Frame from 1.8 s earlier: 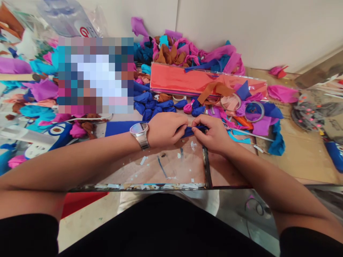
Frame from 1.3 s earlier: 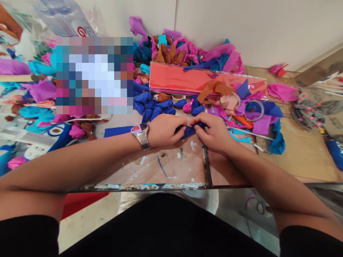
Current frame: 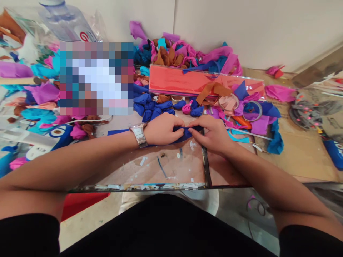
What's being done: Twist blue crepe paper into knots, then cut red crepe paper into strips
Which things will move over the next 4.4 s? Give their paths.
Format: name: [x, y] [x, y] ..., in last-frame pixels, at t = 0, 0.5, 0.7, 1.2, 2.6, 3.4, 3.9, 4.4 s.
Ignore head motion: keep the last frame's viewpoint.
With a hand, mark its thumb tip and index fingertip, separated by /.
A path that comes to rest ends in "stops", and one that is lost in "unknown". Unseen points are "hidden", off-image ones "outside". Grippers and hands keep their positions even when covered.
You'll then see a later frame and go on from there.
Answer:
blue crepe paper strip: [184, 136] [183, 135] [182, 135] [181, 135] [184, 126] [184, 134] [172, 142] [171, 143]
left hand: [183, 130]/[181, 136] [180, 129]/[181, 133] [182, 129]/[181, 133] [186, 124]/[179, 132] [174, 119]/[171, 121] [185, 129]/[184, 131] [183, 130]/[181, 136] [185, 129]/[180, 135]
right hand: [191, 130]/[187, 129] [191, 129]/[185, 129] [191, 129]/[186, 129] [191, 129]/[186, 128] [196, 125]/[197, 126] [190, 130]/[188, 129] [191, 130]/[186, 129] [190, 132]/[185, 132]

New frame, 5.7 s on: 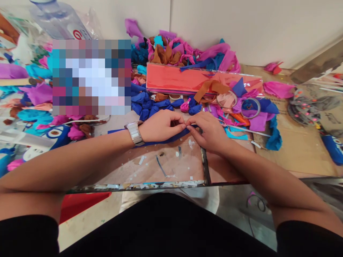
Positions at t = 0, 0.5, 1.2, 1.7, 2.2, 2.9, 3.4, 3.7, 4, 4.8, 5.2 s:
blue crepe paper strip: [175, 138] [182, 132] [184, 131] [186, 130] [184, 127] [183, 124] [183, 125] [184, 131] stops
left hand: [187, 127]/[181, 132] [186, 127]/[185, 130] [185, 127]/[185, 128] [181, 127]/[184, 127] [173, 122]/[176, 122] [174, 121]/[174, 120] [173, 120]/[172, 122] [181, 128]/[180, 130] [182, 131]/[180, 133] [184, 131]/[180, 135] [184, 132]/[180, 136]
right hand: [189, 127]/[186, 127] [189, 127]/[187, 126] [189, 126]/[188, 127] [192, 127]/[191, 128] [193, 126]/[193, 126] [193, 123]/[194, 124] [194, 123]/[195, 124] [189, 128]/[189, 129] [189, 129]/[189, 130] [187, 129]/[187, 128] [186, 129]/[185, 128]

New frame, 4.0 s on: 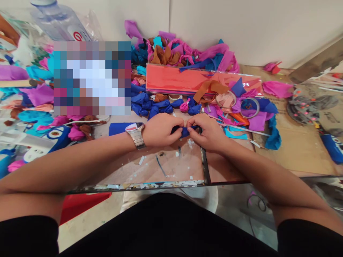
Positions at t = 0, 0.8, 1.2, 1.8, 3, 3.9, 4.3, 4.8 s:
blue crepe paper strip: [184, 132] [184, 133] [183, 133] [163, 144] [161, 144] [184, 133] stops

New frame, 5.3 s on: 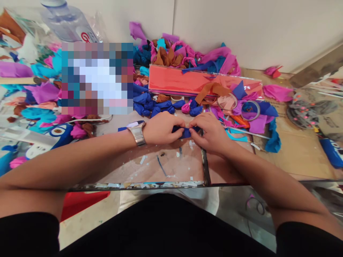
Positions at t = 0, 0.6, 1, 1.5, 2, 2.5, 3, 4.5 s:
blue crepe paper strip: [185, 133] [163, 145] [162, 143] [162, 143] [185, 133] [188, 133] [184, 129] [186, 132]

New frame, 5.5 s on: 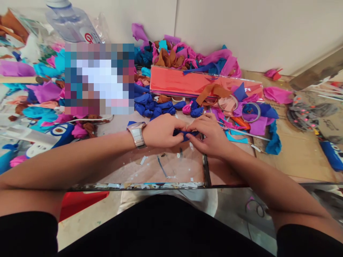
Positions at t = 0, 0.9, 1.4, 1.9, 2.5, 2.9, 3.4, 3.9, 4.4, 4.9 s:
blue crepe paper strip: [183, 135] [160, 144] [161, 143] [162, 143] [162, 142] [186, 134] [187, 133] [188, 134] [183, 132] [187, 135]
left hand: [183, 135]/[181, 138] [177, 137]/[185, 146] [185, 135]/[183, 141] [188, 132]/[182, 138] [187, 131]/[180, 137] [187, 131]/[184, 135] [186, 130]/[183, 131] [186, 132]/[184, 133] [185, 135]/[183, 136] [187, 132]/[183, 137]

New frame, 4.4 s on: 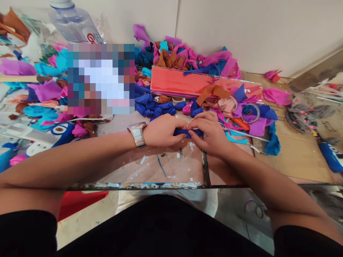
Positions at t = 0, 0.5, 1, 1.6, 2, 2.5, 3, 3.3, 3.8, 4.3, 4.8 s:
blue crepe paper strip: [183, 132] [187, 135] [187, 135] [162, 144] [163, 144] [162, 141] stops
left hand: [185, 136]/[183, 136] [187, 132]/[183, 137] [186, 133]/[180, 138] [186, 144]/[180, 146] [188, 142]/[183, 145] [186, 140]/[184, 142] [188, 136]/[183, 141] [186, 137]/[182, 140] [189, 139]/[183, 142] [190, 135]/[184, 142] [190, 135]/[182, 141]

